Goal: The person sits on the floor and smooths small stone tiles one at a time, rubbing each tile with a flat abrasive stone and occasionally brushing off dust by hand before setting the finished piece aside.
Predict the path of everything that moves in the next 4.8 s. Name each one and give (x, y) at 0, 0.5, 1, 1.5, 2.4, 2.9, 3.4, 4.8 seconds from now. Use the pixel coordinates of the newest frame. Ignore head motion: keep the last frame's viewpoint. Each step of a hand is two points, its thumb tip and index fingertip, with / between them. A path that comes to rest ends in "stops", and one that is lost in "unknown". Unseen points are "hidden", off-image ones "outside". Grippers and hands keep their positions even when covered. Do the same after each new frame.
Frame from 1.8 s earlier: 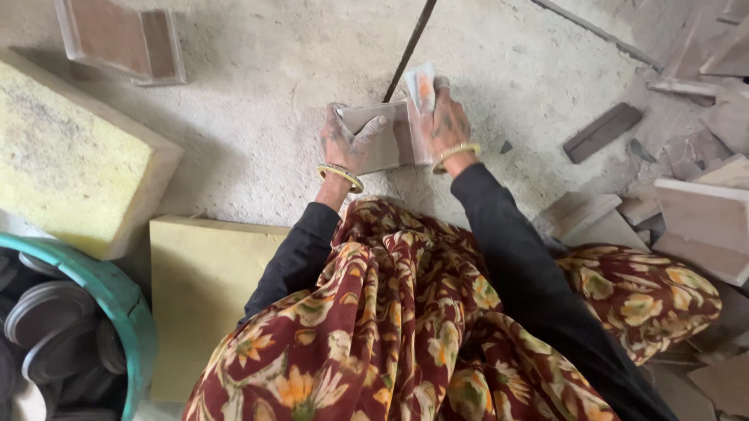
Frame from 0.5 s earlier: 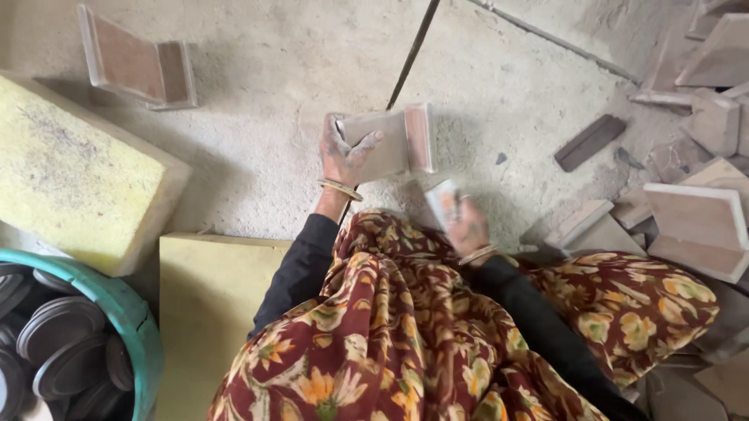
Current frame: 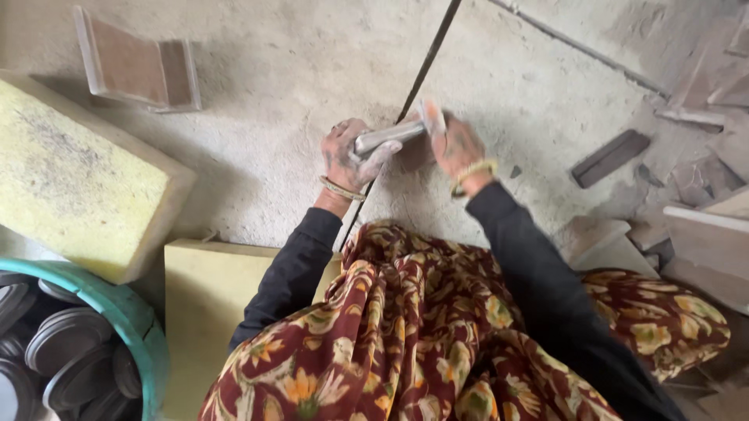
brown tile stand with a base: (396, 138) (410, 136) (406, 136) (422, 140) (387, 163) (395, 160) (401, 161) (422, 162)
pale blue-grey abrasive pad: (431, 120) (448, 155) (434, 110) (451, 138) (425, 159) (425, 113) (444, 153) (439, 106)
left hand: (399, 141)/(369, 138) (405, 136)/(379, 126) (409, 142)/(386, 125) (417, 146)/(399, 126) (398, 151)/(360, 124) (402, 149)/(361, 125) (407, 151)/(367, 124) (417, 181)/(406, 168)
right hand: (431, 120)/(435, 111) (452, 161)/(451, 152) (441, 103)/(442, 107) (454, 139)/(450, 136) (432, 181)/(437, 163) (434, 129)/(440, 118) (454, 160)/(458, 160) (451, 118)/(453, 109)

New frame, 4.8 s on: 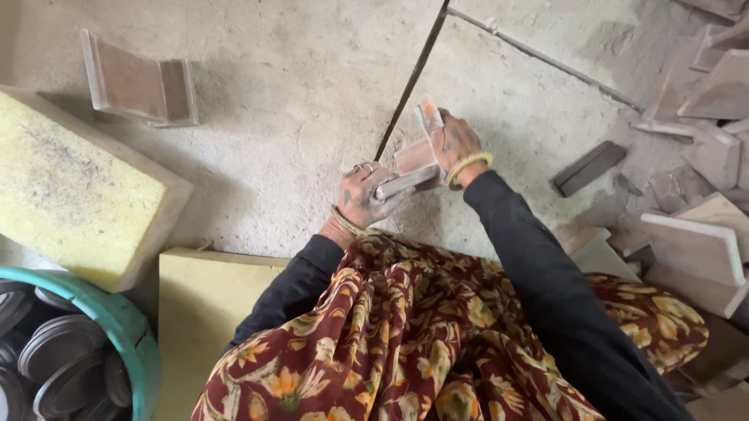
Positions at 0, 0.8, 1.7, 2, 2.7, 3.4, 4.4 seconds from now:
brown tile stand with a base: (412, 173) (419, 167) (430, 161) (440, 157) (424, 161) (416, 167) (397, 150)
pale blue-grey abrasive pad: (428, 120) (488, 198) (457, 173) (472, 146) (440, 168) (416, 183) (395, 164)
left hand: (407, 192)/(396, 179) (414, 193)/(406, 169) (431, 189)/(425, 158) (451, 195)/(442, 160) (411, 186)/(423, 162) (401, 199)/(407, 169) (397, 205)/(389, 167)
right hand: (440, 131)/(442, 123) (498, 180)/(498, 182) (446, 189)/(457, 194) (464, 173)/(466, 176) (450, 192)/(456, 180) (434, 194)/(439, 186) (409, 179)/(416, 173)

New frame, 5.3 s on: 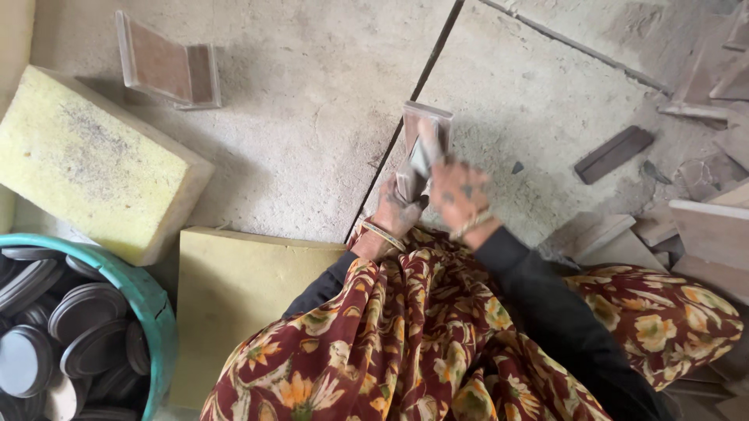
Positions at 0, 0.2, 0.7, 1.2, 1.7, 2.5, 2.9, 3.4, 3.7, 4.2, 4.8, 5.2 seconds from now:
brown tile stand with a base: (419, 146) (426, 151) (433, 155) (454, 171) (451, 173) (455, 167) (443, 164) (424, 159) (425, 160) (415, 155) (402, 152) (412, 164)
pale blue-grey abrasive pad: (421, 157) (430, 159) (426, 198) (465, 200) (466, 190) (430, 210) (467, 182) (462, 166) (446, 155) (437, 154) (467, 153) (449, 163)
left hand: (421, 204)/(414, 174) (427, 205)/(415, 157) (425, 210)/(417, 165) (433, 214)/(441, 164) (424, 216)/(426, 177) (420, 201)/(425, 163) (422, 185)/(426, 160) (437, 179)/(438, 151) (442, 176)/(440, 152) (440, 176)/(440, 149) (441, 171)/(446, 144) (410, 193)/(384, 118)
right hand: (434, 174)/(440, 163) (440, 177)/(444, 158) (451, 199)/(452, 186) (485, 212)/(486, 200) (478, 222)/(476, 205) (455, 224)/(459, 209) (465, 187)/(469, 185) (447, 186)/(470, 135) (442, 176)/(458, 134) (439, 169)/(458, 127) (454, 170)/(474, 133) (453, 171)/(456, 133)

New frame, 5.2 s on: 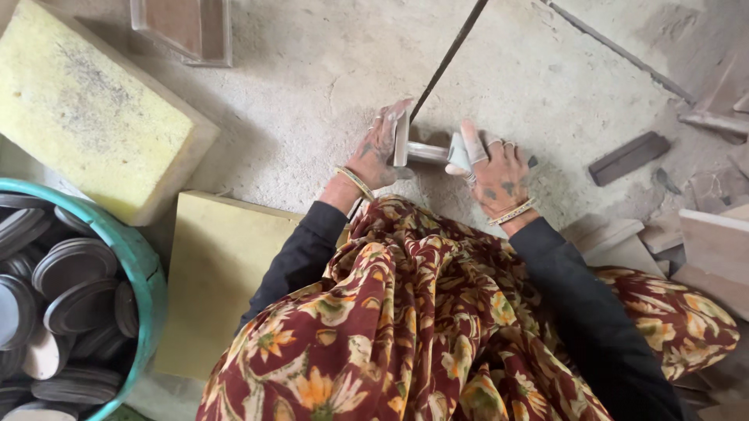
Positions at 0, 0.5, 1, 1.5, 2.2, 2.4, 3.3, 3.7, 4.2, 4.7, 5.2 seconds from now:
brown tile stand with a base: (421, 150) (422, 144) (419, 137) (434, 154) (448, 124) (445, 123) (418, 141) (414, 128) (417, 133) (419, 139) (423, 153)
pale blue-grey abrasive pad: (460, 152) (448, 154) (432, 148) (492, 153) (477, 110) (463, 117) (448, 121) (441, 114) (441, 124) (437, 129) (452, 139)
left hand: (416, 179)/(398, 98) (414, 167)/(404, 95) (416, 168)/(404, 97) (406, 162)/(407, 102) (443, 149)/(406, 101) (441, 144)/(403, 97) (427, 166)/(396, 119) (424, 159)/(378, 100) (427, 164)/(381, 108) (426, 168)/(383, 119) (430, 161)/(390, 132)
right hand: (462, 160)/(471, 121) (447, 161)/(453, 127) (447, 158)/(460, 137) (485, 167)/(509, 128) (460, 115)/(486, 109) (458, 117)/(479, 106) (441, 124)/(466, 106) (425, 123)/(454, 91) (439, 124)/(453, 102) (444, 126)/(457, 104) (436, 140)/(453, 126)

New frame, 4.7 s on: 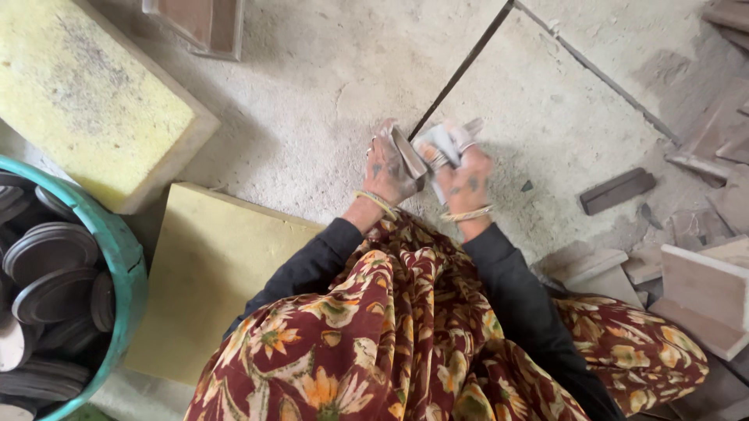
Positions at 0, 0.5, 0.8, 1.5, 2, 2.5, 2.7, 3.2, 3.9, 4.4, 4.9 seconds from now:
brown tile stand with a base: (418, 152) (421, 167) (436, 171) (450, 178) (449, 179) (451, 179) (446, 174) (438, 174) (447, 180) stops
pale blue-grey abrasive pad: (438, 145) (452, 156) (478, 157) (454, 183) (469, 174) (502, 170) (500, 177) (480, 162) (480, 177) (459, 197) (468, 184)
left hand: (421, 181)/(384, 129) (426, 175)/(391, 143) (431, 192)/(410, 155) (431, 200)/(432, 178) (433, 200)/(433, 182) (436, 204)/(428, 177) (431, 198)/(417, 161) (427, 203)/(399, 155) (428, 203)/(426, 173) (429, 199)/(425, 170) (437, 197)/(419, 170)
right hand: (445, 142)/(459, 122) (436, 155)/(454, 144) (457, 153)/(483, 145) (461, 186)/(474, 186) (459, 190)/(472, 192) (486, 167)/(511, 164) (494, 163)/(517, 141) (457, 168)/(483, 149) (484, 208)/(482, 181) (475, 220)/(472, 198) (464, 217)/(464, 197)

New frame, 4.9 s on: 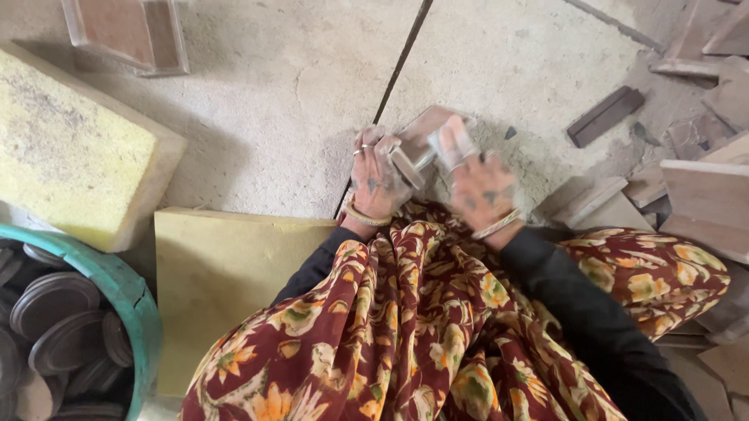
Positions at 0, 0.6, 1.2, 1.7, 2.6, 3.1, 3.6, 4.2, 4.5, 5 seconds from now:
brown tile stand with a base: (423, 143) (415, 136) (413, 147) (391, 126) (399, 143) (399, 140) (370, 150) (370, 105) stops
pale blue-grey abrasive pad: (449, 144) (475, 122) (445, 127) (416, 126) (401, 147) (434, 112) (406, 135) (453, 101) (363, 136) (336, 130)
left hand: (419, 163)/(393, 140) (406, 169)/(377, 133) (412, 170)/(379, 138) (403, 167)/(352, 121) (405, 179)/(367, 133) (409, 179)/(359, 128) (370, 184)/(349, 125) (383, 132)/(380, 123) (311, 106)/(360, 75) (314, 101)/(357, 78)
right hand: (453, 178)/(448, 158) (473, 157)/(479, 114) (448, 163)/(448, 150) (437, 150)/(437, 125) (437, 159)/(430, 135) (448, 146)/(447, 133) (411, 153)/(404, 122) (434, 113)/(445, 75) (372, 157)/(376, 110) (340, 136)/(336, 101)

